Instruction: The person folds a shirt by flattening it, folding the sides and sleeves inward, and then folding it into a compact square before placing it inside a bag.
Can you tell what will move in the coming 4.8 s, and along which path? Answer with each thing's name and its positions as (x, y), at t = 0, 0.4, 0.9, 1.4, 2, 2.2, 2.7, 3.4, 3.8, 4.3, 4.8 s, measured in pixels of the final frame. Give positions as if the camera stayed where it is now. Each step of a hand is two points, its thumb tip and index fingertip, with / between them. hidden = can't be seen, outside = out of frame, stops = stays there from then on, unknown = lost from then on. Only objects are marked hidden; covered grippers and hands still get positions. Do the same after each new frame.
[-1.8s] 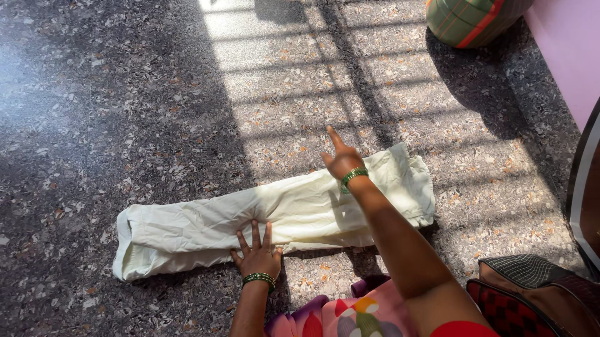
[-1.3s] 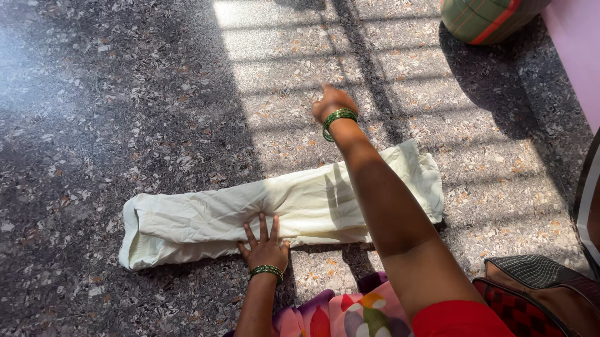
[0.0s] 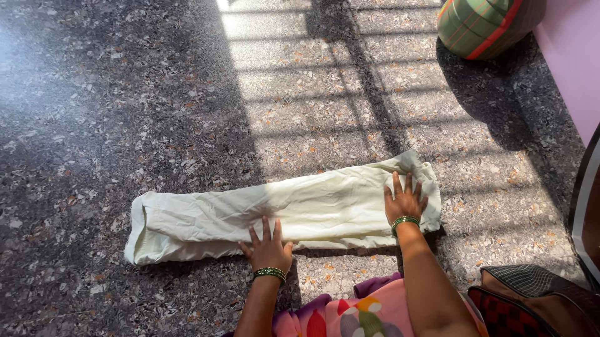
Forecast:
pale cream collared shirt: (286, 210) (274, 215) (278, 211) (282, 213) (273, 217) (270, 215) (283, 212) (290, 212) stops
left hand: (291, 245)/(276, 221) (243, 215)/(230, 195) (244, 211)/(229, 191) (276, 229)/(273, 207) (273, 227)/(271, 205) (273, 226)/(270, 204) (265, 245)/(267, 220) (272, 196)/(271, 192) (266, 181)/(266, 177) (267, 180)/(266, 175) (271, 236)/(270, 233)
right hand: (384, 187)/(393, 171) (396, 190)/(406, 176) (407, 203)/(442, 205) (425, 209)/(433, 203) (330, 224)/(327, 218) (397, 195)/(396, 185) (397, 233)/(398, 214) (412, 188)/(416, 189) (405, 197)/(408, 180) (433, 178)/(430, 168) (433, 232)/(427, 221)

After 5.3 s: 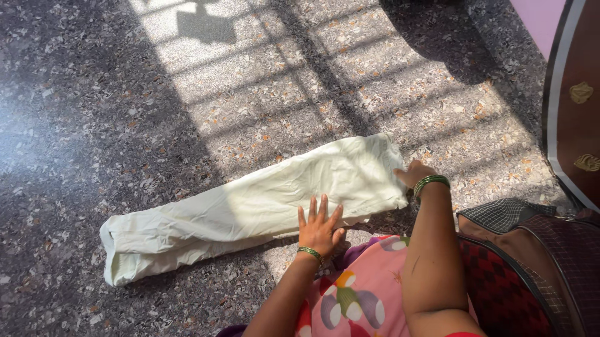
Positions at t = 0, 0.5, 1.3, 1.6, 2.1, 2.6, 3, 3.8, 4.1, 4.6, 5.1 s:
pale cream collared shirt: (259, 206) (267, 199) (263, 198) (261, 199) (263, 199) (267, 197) (265, 199) (262, 198) (262, 196) (274, 196) (268, 201)
left hand: (343, 230)/(341, 205) (356, 226)/(346, 185) (345, 141)/(352, 119) (346, 142)/(353, 120) (353, 156)/(363, 134) (357, 181)/(360, 155) (355, 179)/(360, 153) (349, 184)/(354, 154) (350, 184)/(357, 156) (368, 191)/(378, 170) (294, 199)/(290, 180)
right hand: (398, 170)/(411, 168) (399, 154)/(410, 143) (377, 165)/(390, 152) (380, 177)/(377, 158) (385, 155)/(384, 143) (415, 148)/(423, 153) (392, 181)/(401, 173) (384, 180)/(390, 165) (396, 173)/(403, 160) (405, 151)/(413, 153) (387, 165)/(396, 167)

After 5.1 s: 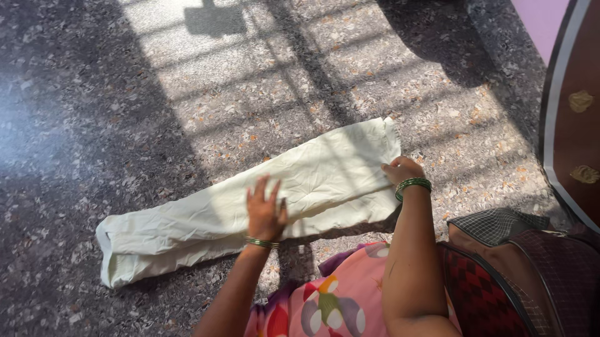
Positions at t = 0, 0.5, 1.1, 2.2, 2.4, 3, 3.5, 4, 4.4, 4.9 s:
pale cream collared shirt: (259, 200) (269, 201) (259, 207) (242, 211) (236, 214) (229, 215) (196, 214) (200, 210) (214, 215) (204, 219)
left hand: (284, 201)/(280, 181) (128, 242)/(101, 249) (107, 252)/(99, 254) (228, 221)/(219, 202) (177, 220)/(153, 210) (170, 220)/(132, 220) (191, 219)/(177, 201) (304, 204)/(292, 182) (312, 196)/(312, 180) (254, 205)/(269, 195)
right hand: (383, 166)/(392, 169) (400, 167)/(399, 162) (404, 183)/(412, 183) (371, 183)/(391, 163) (345, 164)/(361, 142) (264, 205)/(258, 186) (353, 173)/(380, 165) (327, 181)/(353, 171) (333, 182)/(343, 167) (251, 225)/(247, 197)

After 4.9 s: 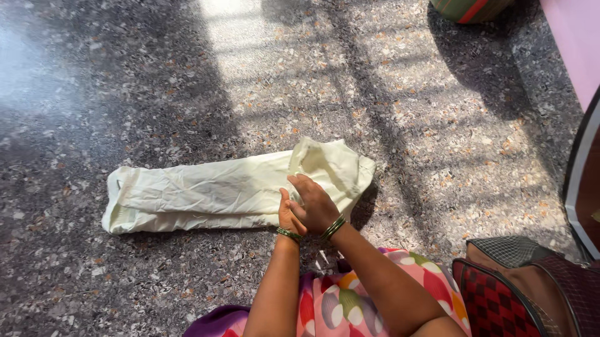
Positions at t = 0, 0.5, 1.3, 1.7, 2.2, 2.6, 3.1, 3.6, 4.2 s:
pale cream collared shirt: (246, 192) (242, 193) (242, 192) (240, 190) (240, 192) (242, 191) (236, 189) (231, 191) (225, 192)
left hand: (289, 190)/(303, 184) (293, 190)/(301, 183) (290, 190)/(302, 184) (287, 191)/(297, 183) (289, 192)/(300, 185) (292, 192)/(304, 187) (278, 194)/(287, 192) (291, 163)/(281, 157) (280, 183)/(269, 176)
right hand: (294, 202)/(297, 174) (341, 194)/(354, 173) (324, 190)/(322, 186) (358, 175)/(350, 171) (330, 171)/(329, 171) (345, 161)/(340, 161) (284, 206)/(280, 180) (335, 161)/(337, 152) (301, 183)/(301, 162)

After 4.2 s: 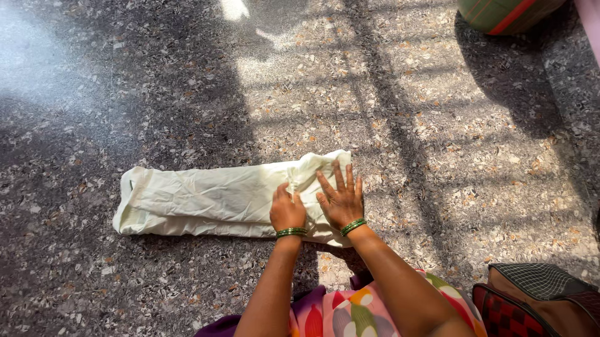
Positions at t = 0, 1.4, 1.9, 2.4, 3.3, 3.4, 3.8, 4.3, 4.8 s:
pale cream collared shirt: (240, 200) (242, 199) (278, 207) (250, 211) (251, 215) (253, 214) (254, 215) (255, 217) (295, 203)
left hand: (296, 193)/(286, 185) (324, 214)/(313, 191) (353, 198)/(352, 208) (282, 201)/(286, 190) (288, 208)/(281, 199) (289, 208)/(280, 200) (281, 214)/(271, 199) (292, 213)/(278, 192) (339, 202)/(322, 181)
right hand: (318, 194)/(319, 172) (337, 191)/(348, 181) (366, 197)/(376, 177) (287, 237)/(287, 213) (294, 232)/(295, 211) (293, 229)/(294, 204) (293, 230)/(284, 207) (339, 192)/(344, 183) (358, 189)/(363, 179)

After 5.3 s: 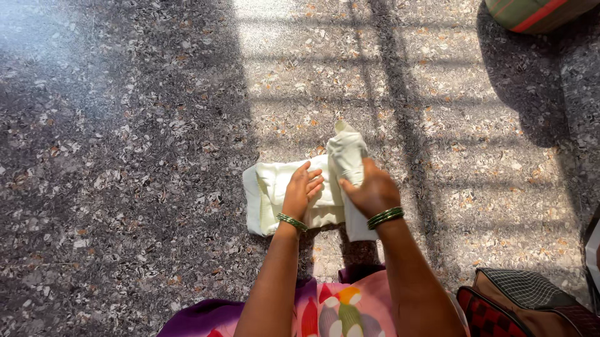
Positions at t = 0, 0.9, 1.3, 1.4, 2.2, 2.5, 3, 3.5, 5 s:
pale cream collared shirt: (314, 190) (306, 190) (318, 189) (312, 189) (294, 191) (291, 198) (292, 201) (266, 197) (297, 200)
left hand: (304, 173)/(309, 165) (285, 176)/(305, 170) (282, 175)/(302, 169) (281, 176)/(302, 170) (271, 171)/(291, 171) (274, 191)/(263, 186) (269, 204)/(241, 206) (305, 198)/(264, 183) (258, 187)/(243, 177)
right hand: (342, 182)/(364, 160) (326, 187)/(336, 163) (366, 166)/(376, 147) (356, 173)/(361, 158) (299, 190)/(296, 166) (283, 205)/(277, 183) (277, 211)/(270, 192) (280, 219)/(273, 212) (339, 157)/(347, 151)

